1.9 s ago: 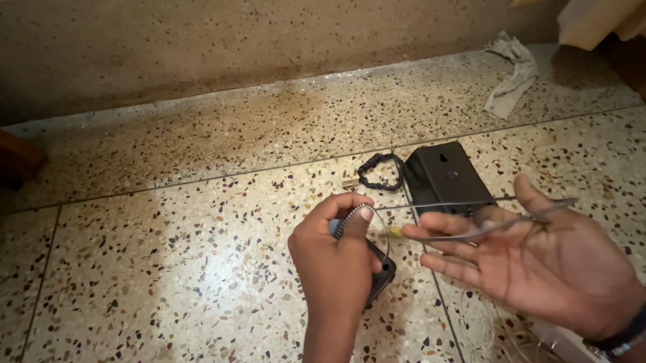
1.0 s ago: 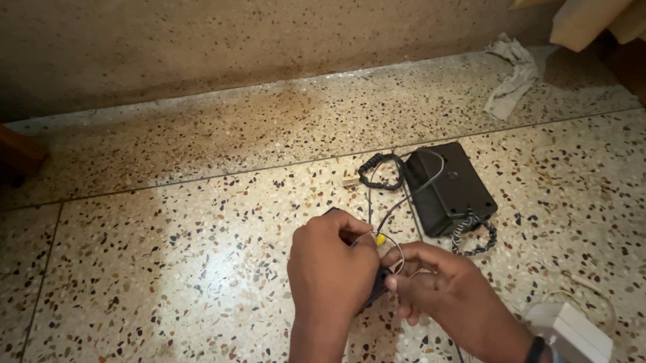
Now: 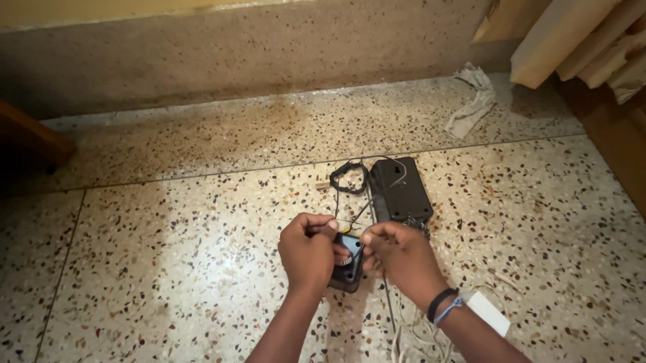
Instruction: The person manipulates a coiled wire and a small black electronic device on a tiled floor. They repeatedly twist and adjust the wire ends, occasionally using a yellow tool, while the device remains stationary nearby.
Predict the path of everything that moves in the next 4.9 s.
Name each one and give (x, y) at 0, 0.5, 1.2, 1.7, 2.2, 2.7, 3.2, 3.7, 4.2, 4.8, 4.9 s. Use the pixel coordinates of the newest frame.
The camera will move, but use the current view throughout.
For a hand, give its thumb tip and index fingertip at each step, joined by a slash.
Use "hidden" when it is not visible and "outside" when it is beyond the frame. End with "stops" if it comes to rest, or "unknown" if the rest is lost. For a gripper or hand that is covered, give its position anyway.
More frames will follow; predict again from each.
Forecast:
thin coiled wire with yellow plug: (346, 225) (334, 243) (378, 158) (399, 209) (406, 233) (406, 230) (405, 231) (403, 232) (416, 234) (424, 238) (428, 239)
left hand: (332, 220)/(332, 222) (320, 247)/(320, 246) (356, 160)/(356, 154) (388, 210)/(387, 205) (398, 236)/(400, 228) (391, 231)/(403, 225) (388, 228)/(395, 225) (399, 232)/(402, 234) (410, 240)/(411, 237) stops
right hand: (365, 235)/(361, 243) (357, 248)/(353, 254) (404, 173)/(401, 163) (520, 169)/(501, 183) (517, 220)/(542, 180) (415, 248)/(411, 233) (423, 252)/(422, 227) (419, 255)/(418, 231) (434, 231)/(431, 219) (441, 227)/(433, 218) (441, 227)/(430, 221)

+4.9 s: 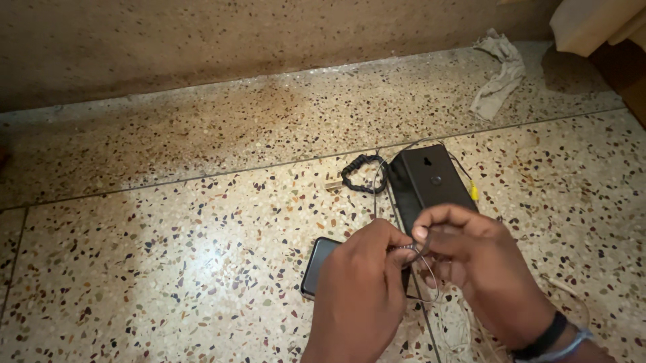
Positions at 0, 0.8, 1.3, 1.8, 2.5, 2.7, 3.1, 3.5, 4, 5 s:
thin coiled wire with yellow plug: (415, 249) (385, 235) (371, 223) (363, 221) (357, 229) (360, 227) (359, 228) (363, 223) (395, 244) (396, 244)
small black speaker box: (318, 269) (388, 298) (374, 301) (363, 281) (309, 267) stops
left hand: (398, 251)/(398, 248) (368, 236)/(372, 223) (345, 231)/(351, 211) (333, 225)/(337, 207) (339, 231)/(335, 221) (340, 230)/(335, 221) (343, 233)/(341, 224) (345, 230)/(342, 217) (391, 248)/(384, 237) (385, 244)/(386, 243)
right hand: (429, 235)/(417, 228) (391, 261)/(395, 239) (439, 238)/(415, 253) (445, 297)/(463, 289) (436, 265)/(459, 214) (395, 299)/(416, 266) (384, 313)/(397, 271) (434, 272)/(439, 272) (402, 273)/(408, 235) (406, 272)/(408, 243)

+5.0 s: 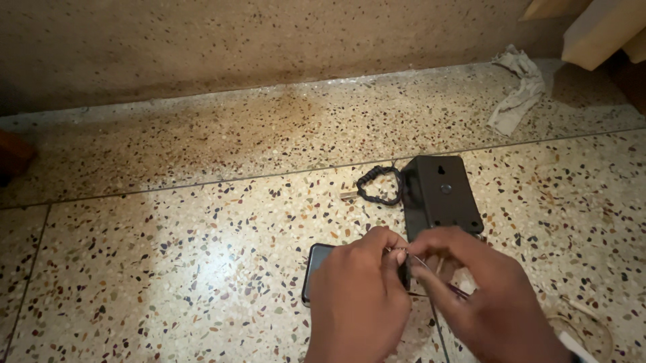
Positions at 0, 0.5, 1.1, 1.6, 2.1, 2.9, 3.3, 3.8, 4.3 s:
thin coiled wire with yellow plug: (408, 253) (421, 256) (430, 263) (444, 277) (423, 265) (372, 229) (372, 230) (409, 243) (416, 252)
small black speaker box: (319, 268) (319, 268) (319, 268) (319, 268) (330, 256) (381, 276) (326, 260) stops
left hand: (397, 252)/(398, 251) (411, 260)/(412, 257) (421, 261)/(417, 235) (418, 268)/(447, 245) (391, 245)/(399, 233) (356, 235)/(357, 219) (365, 236)/(360, 224) (409, 249)/(408, 242) (397, 246)/(401, 251)
right hand: (418, 282)/(419, 253) (435, 253)/(435, 239) (440, 249)/(438, 237) (451, 254)/(441, 259) (443, 252)/(434, 253) (508, 222)/(517, 261) (515, 206)/(498, 209) (420, 272)/(423, 243) (431, 269)/(429, 242)

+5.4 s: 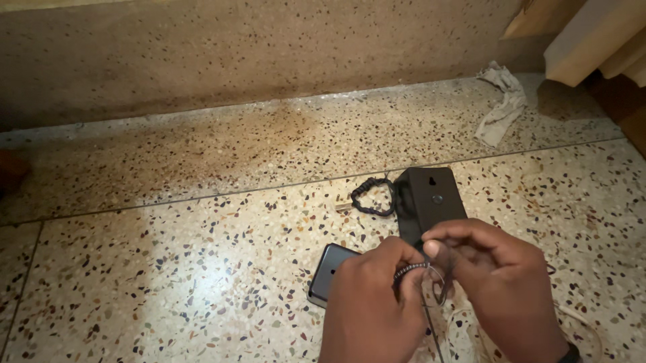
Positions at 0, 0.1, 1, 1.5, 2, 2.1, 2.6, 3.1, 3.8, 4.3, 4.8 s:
thin coiled wire with yellow plug: (428, 267) (428, 268) (404, 255) (387, 241) (368, 236) (368, 236) (384, 244) (375, 239) (385, 250) (395, 254) (390, 251)
small black speaker box: (331, 273) (331, 273) (401, 291) (398, 293) (373, 274) (374, 273) (374, 273) (374, 273) (374, 273) (316, 259) (318, 261)
left hand: (417, 271)/(416, 266) (417, 268)/(417, 262) (389, 256)/(392, 244) (375, 247)/(376, 235) (341, 235)/(342, 220) (348, 238)/(349, 225) (376, 244)/(372, 242) (367, 244)/(363, 236) (384, 255)/(383, 249) (388, 257)/(400, 253) (381, 249)/(391, 252)
right hand: (433, 249)/(430, 238) (435, 246)/(433, 235) (432, 259)/(422, 259) (415, 268)/(414, 256) (470, 263)/(486, 273) (484, 271)/(495, 274) (463, 247)/(474, 242) (498, 233)/(515, 269) (423, 277)/(426, 228) (400, 279)/(404, 241) (403, 280)/(405, 251)

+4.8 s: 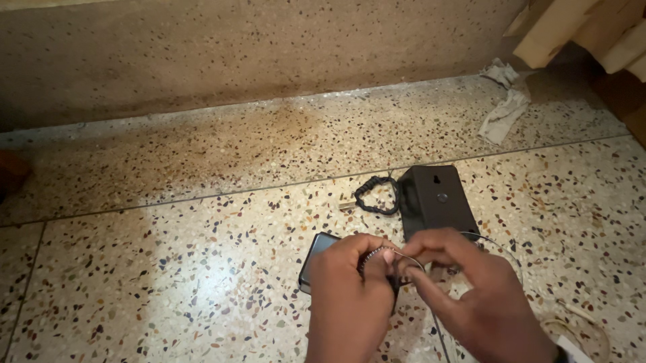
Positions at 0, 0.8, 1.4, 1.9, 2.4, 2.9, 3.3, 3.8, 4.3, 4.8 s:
thin coiled wire with yellow plug: (394, 251) (422, 266) (425, 272) (426, 268) (404, 254) (364, 236) (360, 237) (394, 257) (393, 257) (392, 262)
small black speaker box: (318, 260) (318, 260) (329, 263) (328, 263) (326, 256) (380, 285) (375, 280) (313, 254) (327, 256) (327, 256)
left hand: (385, 250)/(394, 253) (407, 264)/(409, 262) (413, 275)/(415, 274) (414, 266)/(418, 252) (391, 254)/(398, 245) (346, 240)/(346, 229) (352, 242)/(351, 236) (392, 261)/(391, 259) (389, 255)/(396, 266) (394, 265)/(398, 264)
right hand: (407, 281)/(408, 251) (436, 248)/(433, 238) (433, 247)/(432, 241) (440, 256)/(429, 255) (433, 251)/(414, 256) (476, 249)/(481, 278) (525, 240)/(537, 240) (397, 288)/(395, 256) (412, 285)/(411, 258) (418, 285)/(408, 270)

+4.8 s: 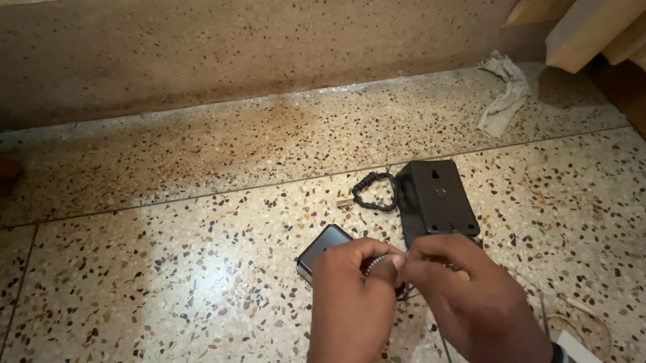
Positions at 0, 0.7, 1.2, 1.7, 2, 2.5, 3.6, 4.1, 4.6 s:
thin coiled wire with yellow plug: (390, 258) (417, 268) (424, 268) (428, 269) (423, 268) (381, 235) (379, 238) (388, 242) (388, 240)
small black speaker box: (323, 251) (323, 251) (323, 251) (332, 256) (331, 253) (385, 273) (393, 280) stops
left hand: (392, 261)/(396, 260) (400, 269)/(406, 266) (408, 263)/(414, 255) (407, 258)/(428, 241) (402, 252)/(422, 242) (370, 239)/(377, 217) (365, 241)/(367, 224) (378, 250)/(380, 233) (377, 250)/(376, 237)
right hand: (416, 281)/(406, 266) (428, 260)/(425, 245) (437, 249)/(427, 252) (437, 258)/(430, 252) (436, 251)/(414, 253) (403, 269)/(399, 240) (460, 252)/(472, 276) (450, 277)/(448, 282) (579, 189)/(603, 221)

